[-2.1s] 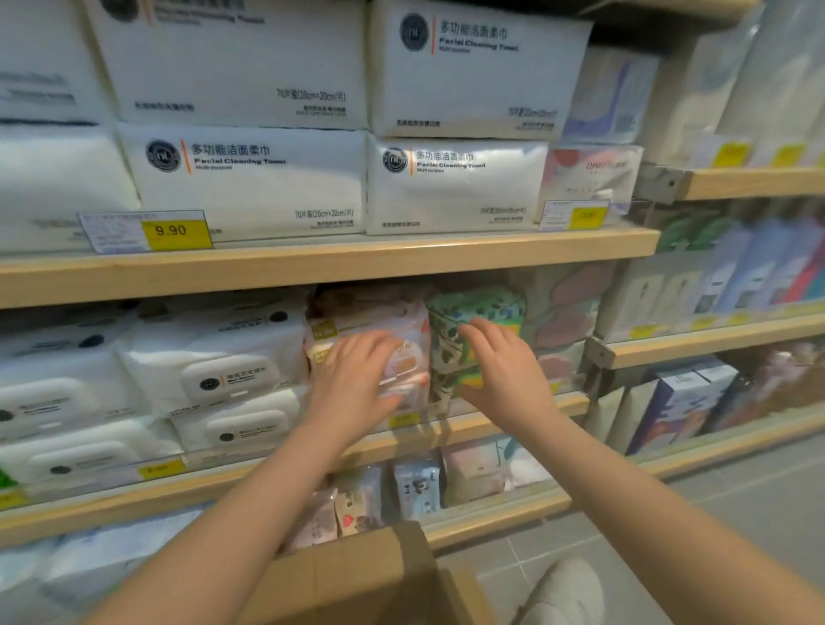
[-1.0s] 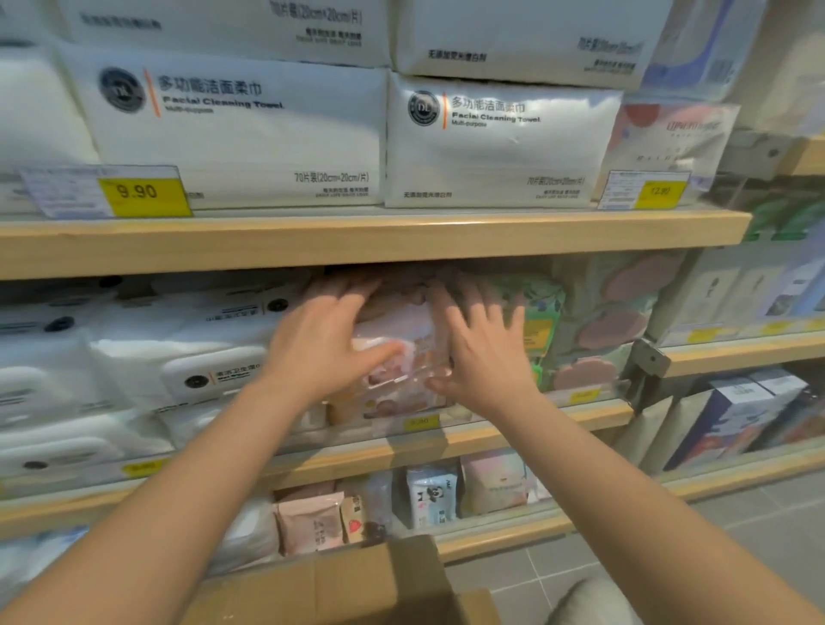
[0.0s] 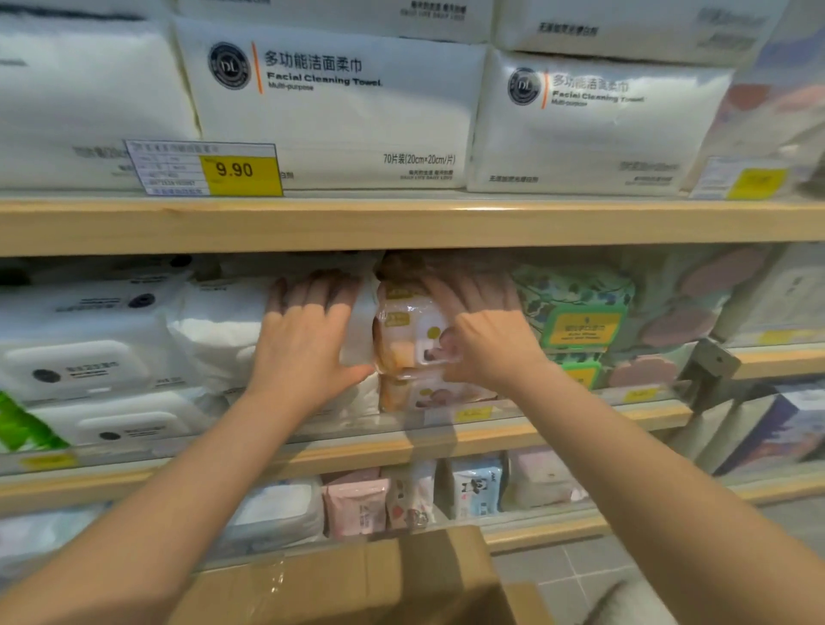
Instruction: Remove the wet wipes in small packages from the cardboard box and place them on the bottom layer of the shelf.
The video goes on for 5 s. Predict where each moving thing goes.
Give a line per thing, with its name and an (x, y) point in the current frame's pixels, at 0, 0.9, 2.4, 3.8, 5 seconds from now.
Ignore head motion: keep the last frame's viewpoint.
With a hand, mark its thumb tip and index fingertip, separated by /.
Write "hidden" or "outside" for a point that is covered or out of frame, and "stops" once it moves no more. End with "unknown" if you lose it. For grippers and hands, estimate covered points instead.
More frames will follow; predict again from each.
left hand: (374, 362)/(349, 291) (394, 371)/(368, 280) (491, 357)/(457, 324) (85, 377)/outside outside
right hand: (434, 360)/(436, 290) (455, 358)/(454, 280) (521, 341)/(547, 266) (166, 369)/(198, 296) (7, 466)/outside

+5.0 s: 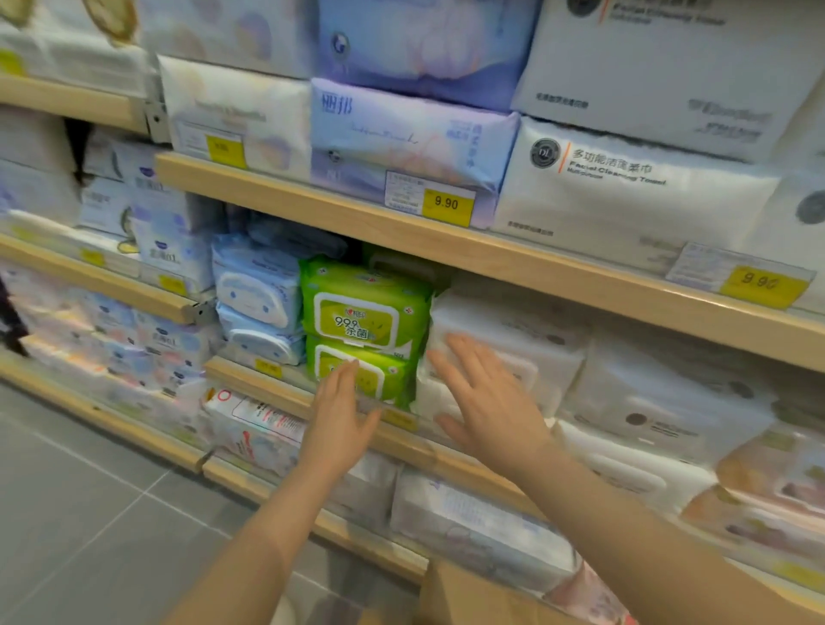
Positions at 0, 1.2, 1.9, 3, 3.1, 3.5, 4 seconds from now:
left hand: (379, 407)/(354, 360) (363, 378)/(319, 330) (493, 577)/(494, 546) outside/(601, 596) outside/(610, 583) outside/(589, 571) outside/(589, 570)
right hand: (439, 426)/(435, 356) (360, 355)/(366, 289) outside/(577, 581) outside/(647, 594) (641, 612)/(638, 594) (627, 589)/(625, 602) (621, 574)/(614, 581)

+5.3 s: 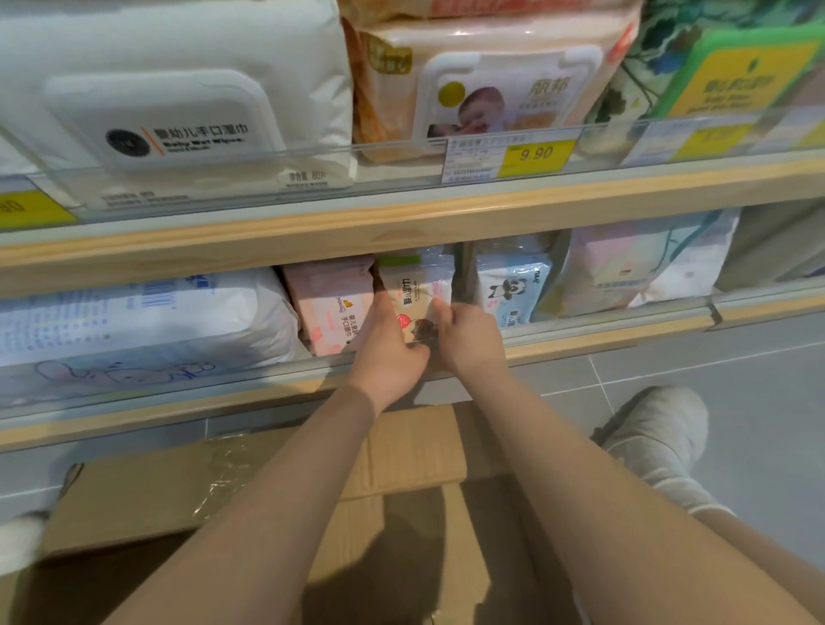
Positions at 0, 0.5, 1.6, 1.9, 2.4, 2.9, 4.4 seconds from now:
small pink wet wipes pack: (335, 307) (330, 297) (328, 304) (328, 304) (328, 304) (329, 294) (301, 375)
small beige and lilac wet wipes pack: (419, 296) (412, 300) (413, 290) (413, 288) (414, 291) (407, 294) (429, 346)
left hand: (415, 342)/(408, 306) (372, 350)/(360, 280) (418, 334)/(398, 301) (422, 325)/(408, 306) (389, 338)/(389, 300) (363, 355)/(369, 279) outside/(170, 502)
right hand: (438, 295)/(440, 335) (440, 320)/(428, 267) (428, 293)/(439, 296) (430, 287)/(436, 308) (431, 297)/(447, 277) (430, 317)/(404, 272) (606, 560)/(598, 440)

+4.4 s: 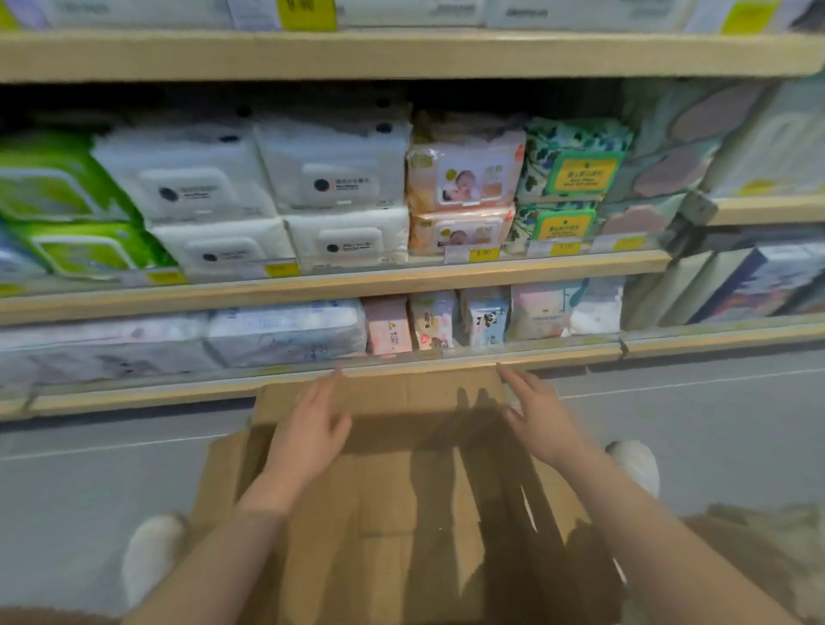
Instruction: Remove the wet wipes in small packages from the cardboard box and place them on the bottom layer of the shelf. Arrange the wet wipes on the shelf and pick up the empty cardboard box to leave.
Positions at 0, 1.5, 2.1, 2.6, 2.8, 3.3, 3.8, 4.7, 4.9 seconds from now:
open cardboard box: (412, 522) (271, 494) outside hidden hidden hidden hidden hidden hidden
left hand: (346, 414)/(339, 368) outside unknown
right hand: (501, 403)/(498, 359) (431, 273)/(407, 195) unknown

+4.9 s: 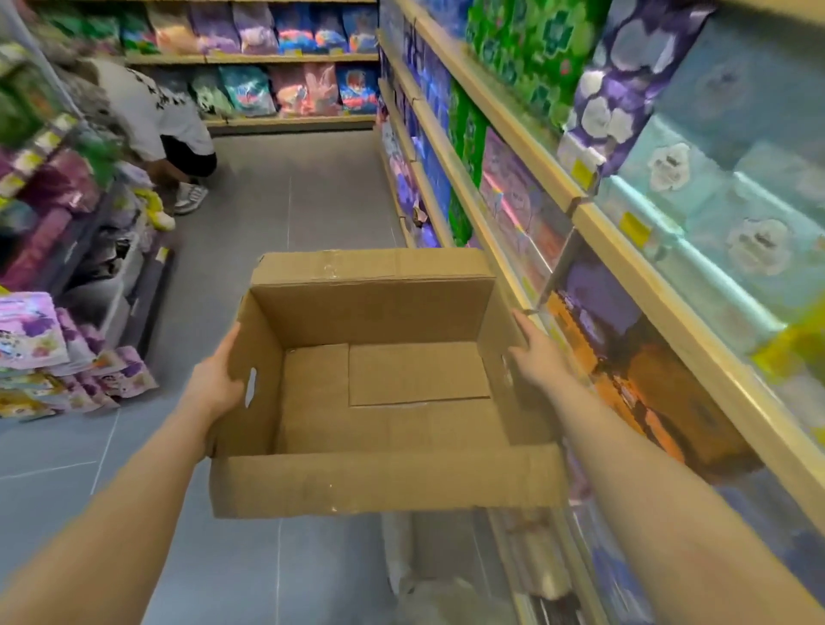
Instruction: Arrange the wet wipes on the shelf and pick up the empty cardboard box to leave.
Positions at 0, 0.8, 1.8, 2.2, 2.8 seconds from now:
open cardboard box: (384, 381) (349, 164) (323, 75) (313, 49) (318, 59)
left hand: (239, 376)/(235, 320) (276, 147)/(279, 119) (275, 66)/(275, 48) (275, 38)/(275, 24) (283, 53)/(284, 41)
right hand: (510, 348)/(512, 308) (428, 162)/(436, 142) (373, 70)/(379, 59) (357, 47)/(364, 38) (355, 61)/(356, 51)

